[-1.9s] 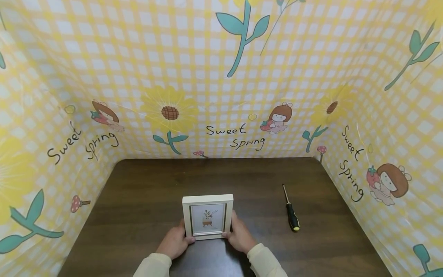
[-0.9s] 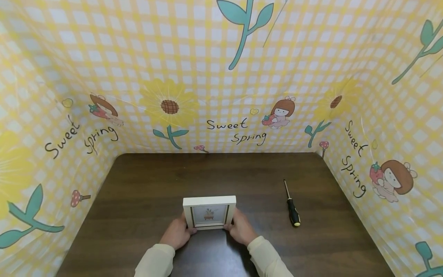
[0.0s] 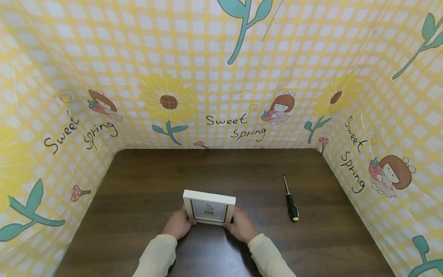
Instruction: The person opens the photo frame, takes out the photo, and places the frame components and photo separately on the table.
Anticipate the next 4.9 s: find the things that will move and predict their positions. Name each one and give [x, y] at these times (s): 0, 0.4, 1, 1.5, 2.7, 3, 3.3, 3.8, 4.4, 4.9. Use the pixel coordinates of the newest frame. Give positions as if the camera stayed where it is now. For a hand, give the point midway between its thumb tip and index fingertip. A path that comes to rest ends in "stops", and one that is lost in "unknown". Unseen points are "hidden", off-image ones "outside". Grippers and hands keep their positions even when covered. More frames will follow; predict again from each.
left hand: [187, 214] [188, 209] [193, 206] [196, 205] [198, 226] [204, 232] [203, 231] [205, 235] [203, 237] [202, 237]
right hand: [215, 215] [211, 226] [206, 237] [202, 239] [197, 228] [198, 230] [198, 232] [202, 231] [213, 196] [205, 198]

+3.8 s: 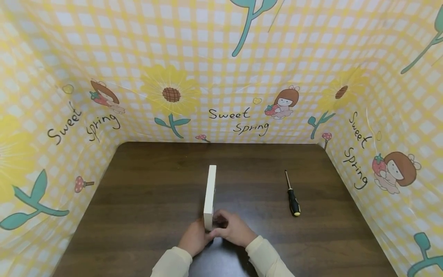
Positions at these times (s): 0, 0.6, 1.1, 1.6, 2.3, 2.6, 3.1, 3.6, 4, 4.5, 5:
left hand: [207, 228] [204, 230] [203, 230] [201, 231] [199, 222] [198, 221] [196, 218] [196, 216] [196, 215] [194, 210] [193, 209]
right hand: [204, 224] [215, 190] [207, 192] [210, 193] [217, 194] [219, 195] [220, 196] [222, 199] [223, 200] stops

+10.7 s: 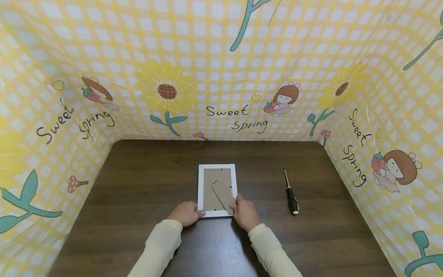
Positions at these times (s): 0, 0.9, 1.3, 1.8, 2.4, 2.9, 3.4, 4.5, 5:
left hand: [194, 213] [194, 206] [197, 195] stops
right hand: [226, 204] [226, 206] [226, 205] [227, 205] [227, 204] [227, 204] [228, 197] [284, 200] [283, 200]

